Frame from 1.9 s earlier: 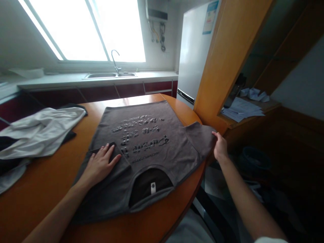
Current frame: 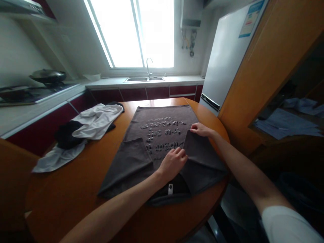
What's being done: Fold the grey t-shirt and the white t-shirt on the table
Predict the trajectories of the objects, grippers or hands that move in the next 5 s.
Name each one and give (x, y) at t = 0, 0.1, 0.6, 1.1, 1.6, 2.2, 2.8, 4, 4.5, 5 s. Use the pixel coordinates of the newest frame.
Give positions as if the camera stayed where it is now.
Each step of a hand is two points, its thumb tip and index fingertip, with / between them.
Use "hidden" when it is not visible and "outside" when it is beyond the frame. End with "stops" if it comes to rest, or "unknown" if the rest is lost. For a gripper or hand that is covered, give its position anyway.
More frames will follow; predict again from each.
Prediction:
left hand: (184, 161)/(186, 161) (184, 162)/(185, 162) (189, 164)/(190, 152) unknown
right hand: (189, 132)/(191, 133) (189, 132)/(191, 133) (198, 141)/(198, 133) (207, 135)/(207, 129) (207, 156)/(207, 145) (205, 154)/(203, 143) (206, 154)/(206, 144) (213, 156)/(211, 146) (198, 141)/(199, 133) (216, 132)/(211, 129)

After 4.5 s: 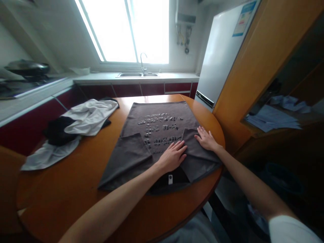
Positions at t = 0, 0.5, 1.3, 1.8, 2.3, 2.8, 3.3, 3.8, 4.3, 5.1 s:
left hand: (186, 155)/(188, 146) (174, 147)/(182, 140) (183, 154)/(188, 151) (182, 151)/(187, 149) (183, 150)/(186, 149) (184, 149)/(187, 147) (182, 148)/(185, 146) (178, 145)/(182, 143) (180, 145)/(183, 143) (185, 152)/(188, 148)
right hand: (194, 134)/(195, 127) (211, 126)/(206, 123) (200, 133)/(199, 129) (212, 128)/(207, 127) (200, 126)/(199, 129) (201, 121)/(202, 128) (198, 126)/(201, 129) (190, 125)/(192, 128) (189, 127)/(189, 125) (194, 135)/(196, 128)

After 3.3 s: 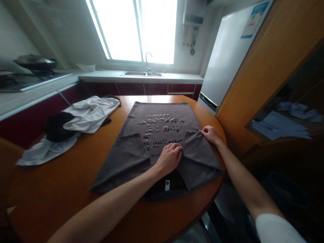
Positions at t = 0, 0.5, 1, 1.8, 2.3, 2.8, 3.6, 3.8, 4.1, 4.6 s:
left hand: (182, 152)/(185, 151) (178, 149)/(182, 147) (180, 149)/(184, 148) (185, 158)/(188, 153) (182, 153)/(186, 152) (152, 130)/(158, 126) (158, 164)/(159, 150) unknown
right hand: (200, 130)/(203, 134) (192, 128)/(194, 132) (190, 131)/(190, 129) (195, 140)/(198, 132) (185, 140)/(185, 132) (184, 141)/(185, 133) (179, 155)/(181, 144) unknown

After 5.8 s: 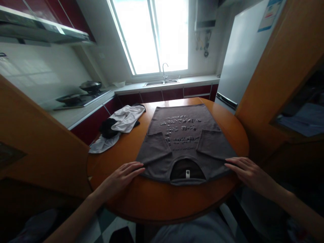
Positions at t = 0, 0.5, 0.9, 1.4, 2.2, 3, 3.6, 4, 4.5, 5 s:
grey t-shirt: (184, 138) (184, 137) (184, 138) (184, 147) (181, 130) stops
left hand: (134, 175)/(145, 170) (134, 172)/(143, 170) (132, 175)/(141, 172) (122, 187)/(133, 187) (146, 134)/(145, 134) (148, 128)/(147, 129) (148, 129)/(147, 129) (179, 131)/(179, 126) (180, 133)/(179, 127) unknown
right hand: (237, 170)/(224, 166) (240, 169)/(231, 166) (242, 170)/(232, 166) (253, 174)/(243, 172) (214, 125)/(214, 126) (211, 121)/(211, 122) (209, 122)/(210, 123) (182, 127)/(184, 122) (189, 128)/(193, 122) (198, 125)/(202, 120)

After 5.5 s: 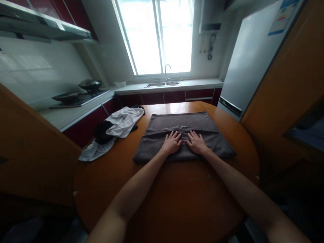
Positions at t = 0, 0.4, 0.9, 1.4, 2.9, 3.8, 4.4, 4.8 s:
left hand: (182, 141)/(181, 134) (188, 147)/(188, 139) stops
right hand: (186, 140)/(188, 133) (189, 142)/(187, 136) (200, 135)/(206, 130) (189, 145)/(190, 138) (208, 141)/(212, 136) (204, 143)/(205, 138) stops

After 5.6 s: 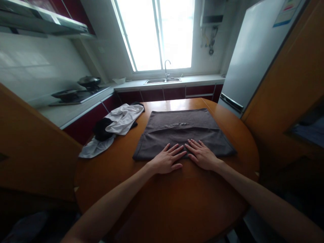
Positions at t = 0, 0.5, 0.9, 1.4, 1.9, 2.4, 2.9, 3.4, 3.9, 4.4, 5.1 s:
grey t-shirt: (182, 134) (182, 134) (182, 134) (182, 134) (182, 134) (183, 134) (181, 146) (178, 171) (179, 155) stops
left hand: (183, 167)/(188, 153) (183, 167)/(188, 153) (166, 145)/(167, 136) (162, 145)/(163, 137) (141, 160)/(147, 148) (134, 156)/(144, 151) (125, 170)/(131, 166) (84, 195)/(96, 186) (137, 141)/(136, 143) (138, 138)/(138, 140) (168, 140)/(169, 133)
right hand: (189, 155)/(185, 145) (191, 150)/(188, 142) (198, 145)/(198, 138) (200, 144)/(201, 136) (222, 154)/(218, 142) (234, 151)/(224, 147) (243, 165)/(235, 162) unknown

